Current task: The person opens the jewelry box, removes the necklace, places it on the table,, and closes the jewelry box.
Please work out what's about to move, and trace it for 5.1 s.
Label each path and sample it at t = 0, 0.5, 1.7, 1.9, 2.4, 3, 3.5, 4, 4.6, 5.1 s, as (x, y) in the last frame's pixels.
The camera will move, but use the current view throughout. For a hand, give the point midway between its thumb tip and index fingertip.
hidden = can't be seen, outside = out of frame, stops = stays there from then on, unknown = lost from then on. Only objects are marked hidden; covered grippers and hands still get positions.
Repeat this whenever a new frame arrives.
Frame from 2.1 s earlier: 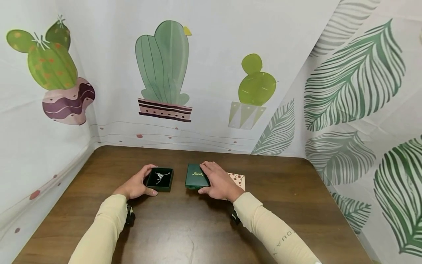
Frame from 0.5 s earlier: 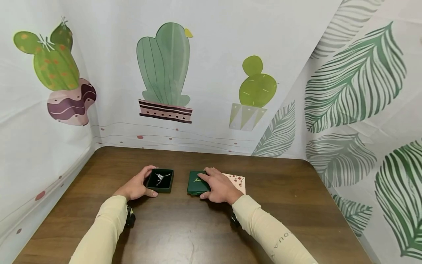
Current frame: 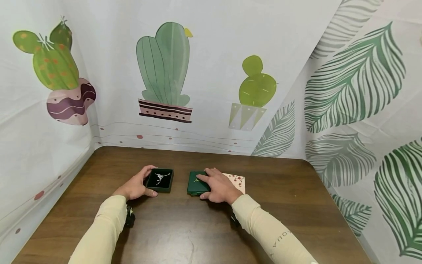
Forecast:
right hand: (200, 187) (199, 188) (198, 186) (198, 184) (195, 181) (191, 180) (187, 178) (180, 177) (170, 178) (162, 180)

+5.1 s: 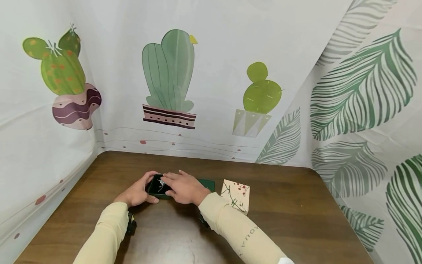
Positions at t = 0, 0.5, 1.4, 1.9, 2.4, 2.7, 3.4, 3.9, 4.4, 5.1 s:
right hand: (164, 186) (160, 188) (162, 191) (163, 191) (163, 186) (163, 180) (163, 173) (163, 170) (161, 175) (159, 187)

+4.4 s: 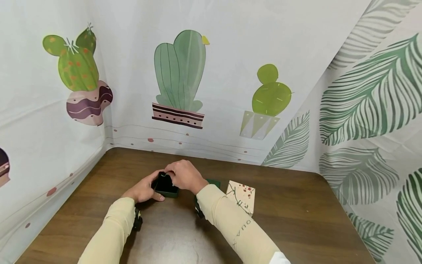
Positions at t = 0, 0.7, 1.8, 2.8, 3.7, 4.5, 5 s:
silver pendant necklace: (166, 175) (163, 180) (169, 185) (170, 178) (176, 175) (172, 175) (167, 171)
black velvet insert pad: (166, 183) (166, 183) (167, 183) (168, 176) (174, 172) (170, 173) (167, 171)
left hand: (168, 186) (168, 186) (168, 186) (166, 188) (164, 184) (165, 173) (163, 173)
right hand: (168, 174) (165, 185) (177, 176) (178, 169) (185, 166) (181, 166) (169, 170)

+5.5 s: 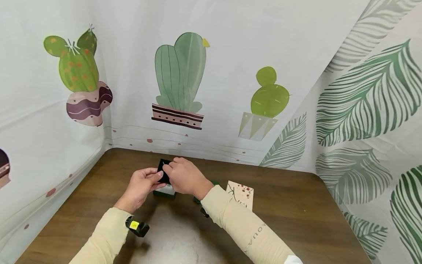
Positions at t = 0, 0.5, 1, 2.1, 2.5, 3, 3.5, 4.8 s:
silver pendant necklace: (164, 166) (168, 167) (170, 161) (171, 156) (171, 156) (172, 152) (172, 150) (181, 150)
black velvet insert pad: (166, 171) (167, 172) (168, 174) (168, 177) (168, 178) stops
left hand: (164, 174) (162, 173) (163, 174) (162, 178) (161, 180) (162, 181) stops
right hand: (169, 173) (167, 162) (168, 157) (168, 147) (168, 144) (170, 138) (175, 134) (192, 129)

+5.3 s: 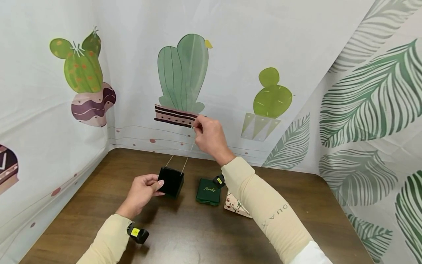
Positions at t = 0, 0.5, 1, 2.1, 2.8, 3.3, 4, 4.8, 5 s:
silver pendant necklace: (185, 151) (194, 157) (192, 160) (205, 153) (204, 158) (197, 164) (196, 170) (195, 177) (188, 187)
black velvet insert pad: (170, 181) (170, 181) (170, 182) (168, 185) (160, 185) (159, 184) (159, 184) (158, 186) (159, 188)
left hand: (165, 183) (165, 183) (166, 184) (163, 187) (155, 186) (154, 186) (154, 186) (152, 189) (153, 190)
right hand: (196, 128) (200, 127) (203, 126) (207, 124) (203, 135) (205, 140) (202, 146) (197, 164) (194, 181)

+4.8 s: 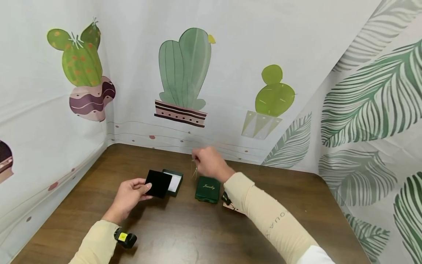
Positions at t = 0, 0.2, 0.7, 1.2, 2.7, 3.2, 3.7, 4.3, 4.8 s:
silver pendant necklace: (195, 175) (188, 185) (191, 184) (185, 193) (179, 210) stops
black velvet insert pad: (158, 183) (159, 185) (159, 185) (160, 185) (172, 184) (174, 182) (179, 179) stops
left hand: (152, 186) (153, 187) (153, 188) (154, 187) (166, 185) (164, 179) (164, 178) (169, 181) (170, 182)
right hand: (198, 161) (193, 179) (182, 209) (176, 224) (175, 189) (177, 185) (183, 182) (180, 183) (179, 181)

